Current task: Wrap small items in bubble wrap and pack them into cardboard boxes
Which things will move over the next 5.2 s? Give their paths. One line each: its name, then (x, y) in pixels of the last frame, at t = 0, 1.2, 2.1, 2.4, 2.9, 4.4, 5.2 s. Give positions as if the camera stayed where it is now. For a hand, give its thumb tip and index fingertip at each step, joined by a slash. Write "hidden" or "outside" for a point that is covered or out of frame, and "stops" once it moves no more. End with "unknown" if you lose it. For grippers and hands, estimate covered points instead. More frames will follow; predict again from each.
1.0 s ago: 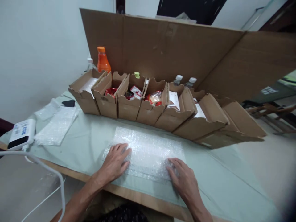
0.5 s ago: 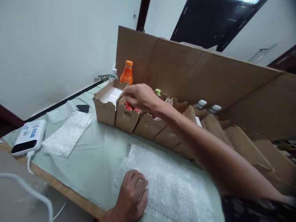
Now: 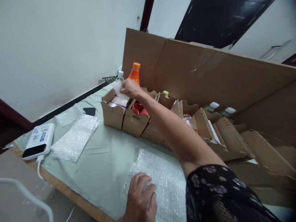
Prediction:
large bubble wrap sheet: (162, 185) (162, 185) (162, 185) (162, 185) (167, 199) (175, 219) (49, 116)
long bubble wrap sheet: (118, 89) outside (183, 204) (172, 196) (172, 195) (180, 208) (64, 121)
left hand: (148, 191)/(157, 189) outside (157, 188)/(156, 169) (156, 195)/(159, 185) (158, 196)/(162, 180) (172, 209)/(171, 211) (57, 130)/(54, 123)
right hand: (121, 91)/(121, 91) outside outside/(216, 211) outside/(185, 204) (189, 203)/(186, 174) (199, 221)/(194, 221) outside/(214, 214)

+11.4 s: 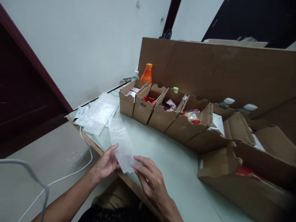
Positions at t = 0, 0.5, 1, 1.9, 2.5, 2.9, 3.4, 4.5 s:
narrow bubble wrap strip: (121, 145) (102, 121) (99, 114) (96, 107) (96, 107) (96, 107) (96, 107) hidden
bubble wrap piece: hidden hidden hidden (118, 122) (120, 118) (118, 116) (116, 115) (122, 97)
white power bank with cable: (80, 114) (80, 114) (80, 114) (80, 114) (85, 109) (84, 110) (81, 111) (80, 110)
left hand: (122, 145)/(126, 148) (103, 112)/(104, 103) (97, 106)/(97, 108) (108, 124)/(108, 126) (89, 111)/(89, 109) (90, 111)/(86, 113) (83, 120)/(77, 124) (99, 113)/(95, 113)
right hand: (140, 170)/(132, 167) (111, 144)/(103, 142) (103, 127)/(101, 126) (115, 114)/(116, 114) (120, 112)/(118, 113) (117, 105)/(114, 106) (108, 103)/(106, 103) (121, 88)/(117, 88)

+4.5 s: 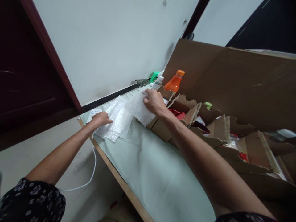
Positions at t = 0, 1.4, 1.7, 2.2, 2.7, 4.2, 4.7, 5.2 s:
bubble wrap piece: (141, 107) (125, 123) (125, 123) (125, 123) (125, 123) (125, 123) (125, 123) hidden
small bubble wrap pouch: (111, 120) (97, 120) (146, 166) (205, 219) (203, 211) outside outside outside
left hand: (112, 122)/(108, 121) (84, 113)/(86, 114) (136, 162)/(133, 164) outside/(188, 215) outside/(190, 200) outside outside/(181, 202) outside
right hand: (146, 100)/(142, 98) (114, 123)/(113, 123) (170, 153)/(164, 145) outside outside outside outside outside

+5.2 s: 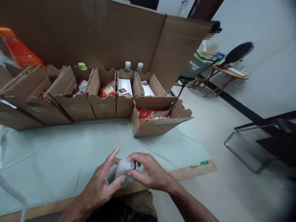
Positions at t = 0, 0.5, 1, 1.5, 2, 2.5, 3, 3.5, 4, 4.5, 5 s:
cardboard box of red snack packets: (157, 118) (161, 121) (159, 119) (160, 114) (156, 124) (137, 132) (147, 135) (178, 123) (175, 106) (169, 97) (171, 98)
small bubble wrap pouch: (124, 169) (172, 108) (147, 124) (145, 125) (145, 125) (117, 143) (138, 150) hidden hidden hidden hidden
left hand: (119, 171)/(118, 146) (144, 132)/(152, 131) (143, 132)/(151, 132) (136, 133)/(131, 113) (142, 141)/(137, 125) (108, 158)/(104, 143) (138, 175)/(126, 148) (163, 170)/(169, 152) (130, 149)/(134, 145) stops
right hand: (130, 170)/(128, 168) (181, 106)/(180, 104) (151, 123)/(154, 125) (193, 109)/(191, 107) (169, 136)/(169, 135) (149, 148)/(150, 150) (164, 141)/(165, 132) (186, 136)/(184, 127) (173, 123)/(173, 116) (174, 112)/(172, 108) (174, 104)/(172, 104)

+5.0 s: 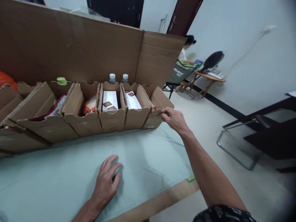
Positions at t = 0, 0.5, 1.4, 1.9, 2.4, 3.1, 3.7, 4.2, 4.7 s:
cardboard box of red snack packets: (156, 108) (154, 109) (154, 109) (154, 109) (151, 108) (147, 108) stops
cardboard box with white carton: (136, 107) (135, 107) (153, 163) (93, 137) (89, 137) (83, 137) (74, 141) stops
left hand: (115, 171)/(121, 166) (114, 170)/(120, 165) (121, 180)/(114, 157) (73, 161)/(63, 150) unknown
right hand: (160, 113)/(158, 114) (141, 115)/(138, 111) (167, 189)/(166, 176) (136, 146)/(137, 134) (154, 127)/(156, 120) (115, 158)/(117, 142) (73, 214)/(69, 209) (72, 214)/(69, 211) outside

